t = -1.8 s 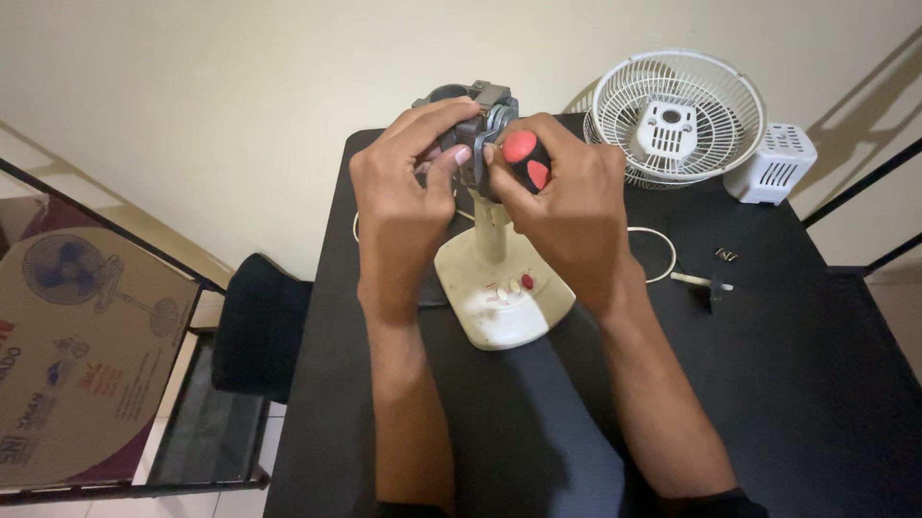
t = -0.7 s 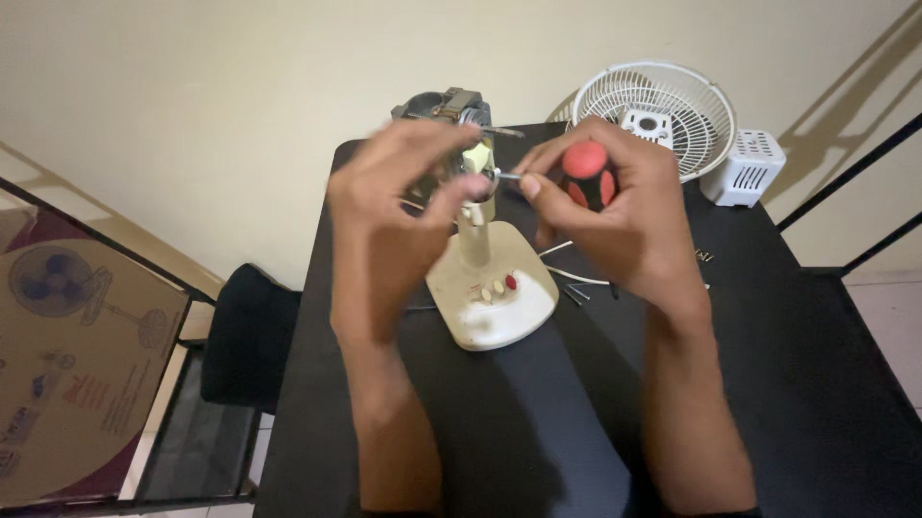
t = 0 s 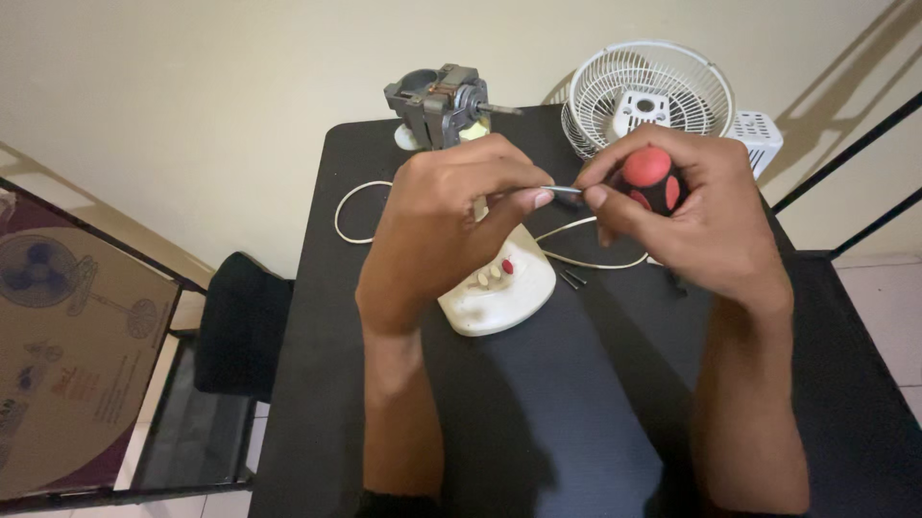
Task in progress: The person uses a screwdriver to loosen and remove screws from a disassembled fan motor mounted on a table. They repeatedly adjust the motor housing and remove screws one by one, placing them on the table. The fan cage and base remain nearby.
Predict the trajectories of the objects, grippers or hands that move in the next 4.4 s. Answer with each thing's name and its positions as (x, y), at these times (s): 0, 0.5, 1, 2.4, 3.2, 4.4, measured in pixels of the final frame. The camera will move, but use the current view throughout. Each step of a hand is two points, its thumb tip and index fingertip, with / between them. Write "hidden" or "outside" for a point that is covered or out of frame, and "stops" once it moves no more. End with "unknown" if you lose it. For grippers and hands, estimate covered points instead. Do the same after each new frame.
red and black screwdriver: (650, 183) (638, 196) (637, 231) (652, 280) (656, 282) (657, 183)
long silver screw: (565, 189) (558, 201) (591, 236) hidden hidden (584, 280)
left hand: (552, 192)/(545, 183) (555, 197)/(550, 191) (579, 255)/(585, 226) (555, 292)/(552, 262) (553, 285)/(546, 260) (543, 225)/(532, 245)
right hand: (592, 191)/(589, 178) (575, 216)/(576, 192) (602, 249)/(604, 235) (567, 273)/(576, 251) (557, 267)/(568, 250) (742, 131)/(690, 166)

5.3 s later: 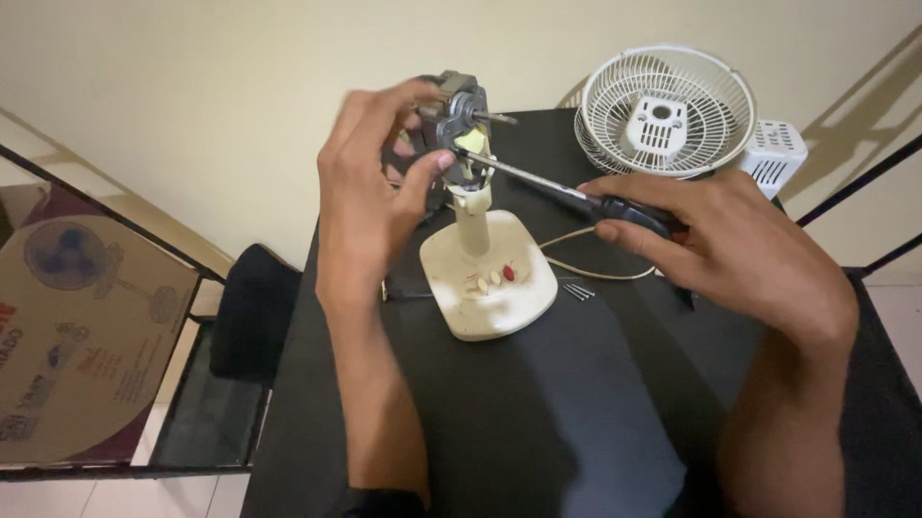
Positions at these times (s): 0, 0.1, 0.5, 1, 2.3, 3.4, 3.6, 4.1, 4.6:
red and black screwdriver: (598, 204) (596, 202) (596, 206) (594, 207) (601, 201) (602, 226) (605, 216) (613, 194) (605, 194)
left hand: (449, 164)/(431, 89) (452, 167)/(420, 60) (462, 177)/(432, 69) (464, 182)/(438, 75) (456, 178)/(442, 85) (460, 174)/(453, 80) (462, 177)/(451, 78) (463, 174)/(444, 78) (463, 176)/(444, 76)
right hand: (598, 235)/(590, 194) (596, 232)/(587, 196) (599, 235)/(593, 202) (597, 239)/(588, 203) (615, 244)/(630, 182) (591, 261)/(618, 218) (593, 255)/(613, 206) (696, 184)/(653, 157) (631, 221)/(650, 211)

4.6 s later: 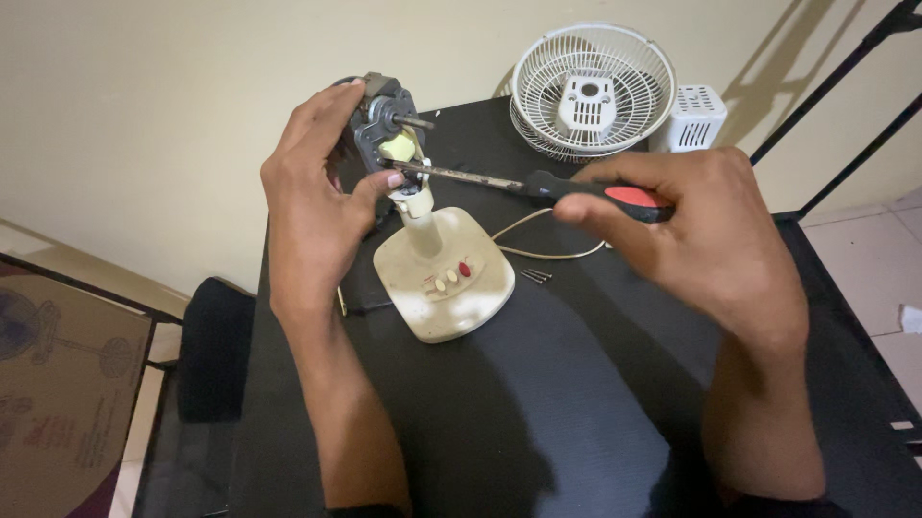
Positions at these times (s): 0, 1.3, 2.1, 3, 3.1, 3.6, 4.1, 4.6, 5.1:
red and black screwdriver: (539, 186) (555, 198) (555, 187) (549, 183) (548, 187) (552, 186) (555, 176) (552, 189) (555, 181)
left hand: (401, 185)/(363, 88) (399, 179)/(372, 89) (395, 180)/(368, 91) (394, 179)/(368, 89) (396, 178)/(369, 90) (395, 179)/(367, 88) (397, 177)/(365, 85) (397, 179)/(378, 100) (395, 181)/(382, 147)
right hand: (566, 209)/(585, 196) (597, 184)/(604, 200) (595, 178)/(602, 171) (583, 207)/(591, 159) (576, 221)/(582, 155) (600, 164)/(602, 154) (594, 177)/(605, 143) (585, 224)/(583, 173) (594, 215)/(594, 168)

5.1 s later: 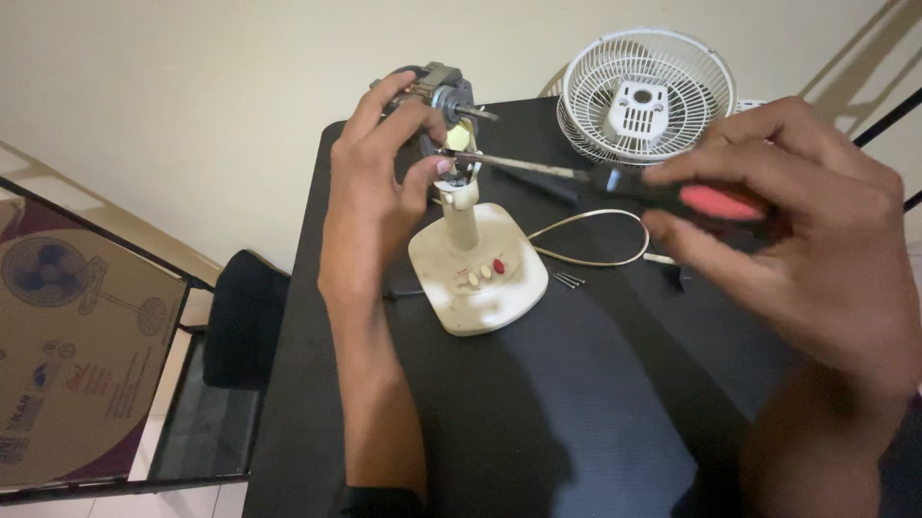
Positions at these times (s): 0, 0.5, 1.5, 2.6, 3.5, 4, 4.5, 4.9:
right hand: (648, 216)/(653, 168) (663, 191)/(670, 147) (675, 177)/(676, 146) (658, 189)/(701, 78) (647, 202)/(649, 152) (639, 240)/(637, 172) (629, 238)/(641, 162) (655, 206)/(656, 172)

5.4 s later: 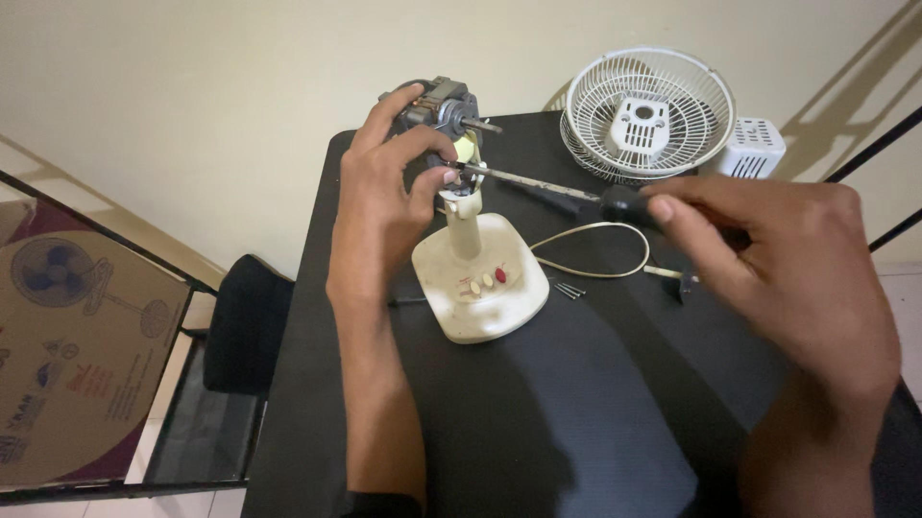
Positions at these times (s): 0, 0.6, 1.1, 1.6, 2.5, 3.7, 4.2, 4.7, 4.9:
red and black screwdriver: (617, 203) (610, 211) (616, 207) (645, 205) (692, 199) (713, 254) (716, 259) (712, 261) (691, 269)
long silver screw: (457, 164) (458, 166) (453, 166) (460, 165) (557, 191) hidden hidden hidden hidden
left hand: (444, 178)/(447, 152) (444, 176)/(445, 154) (443, 179)/(450, 149) (447, 178)/(448, 159) (558, 195)/(553, 181) (562, 286)/(569, 289) (565, 283)/(563, 291) (576, 281)/(582, 277) (570, 277)/(576, 280)
right hand: (656, 216)/(659, 191) (652, 237)/(646, 192) (645, 248)/(644, 190) (674, 241)/(677, 181) (724, 211)/(761, 146) (640, 221)/(641, 201) (642, 223)/(642, 205) (636, 227)/(643, 212) (619, 233)/(629, 219)

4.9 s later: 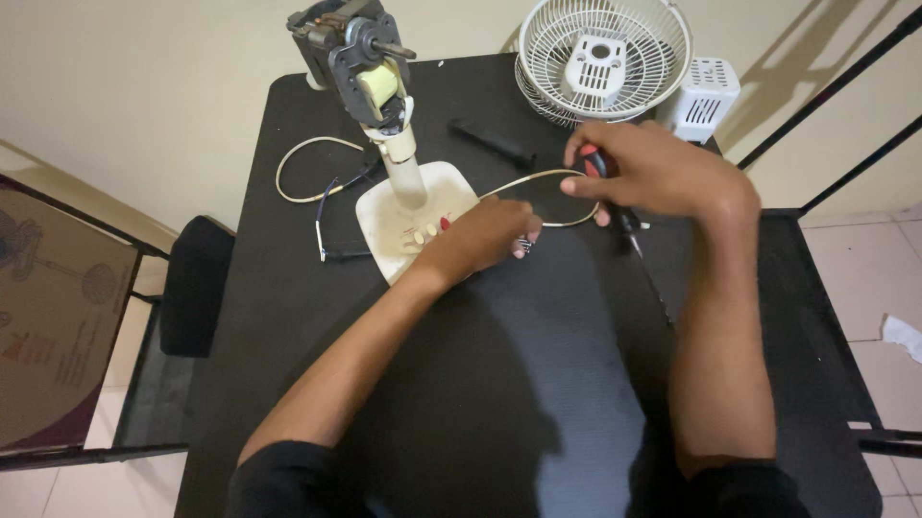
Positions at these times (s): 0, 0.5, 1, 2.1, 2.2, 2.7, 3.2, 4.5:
red and black screwdriver: (627, 223) (577, 244) (587, 252) hidden hidden (584, 260) stops
left hand: (521, 239)/(527, 242) (509, 248)/(515, 242) (509, 234)/(515, 238) (503, 241)/(514, 242) (498, 246)/(509, 247) (515, 231)/(516, 213) (494, 285)/(500, 267) (273, 269)/(324, 220)
right hand: (559, 188)/(571, 174) (533, 224)/(546, 202) (560, 224)/(556, 207) (525, 253)/(530, 236) (524, 253)/(533, 237) (564, 214)/(562, 217) (615, 184)/(612, 172) (600, 109)/(560, 142)

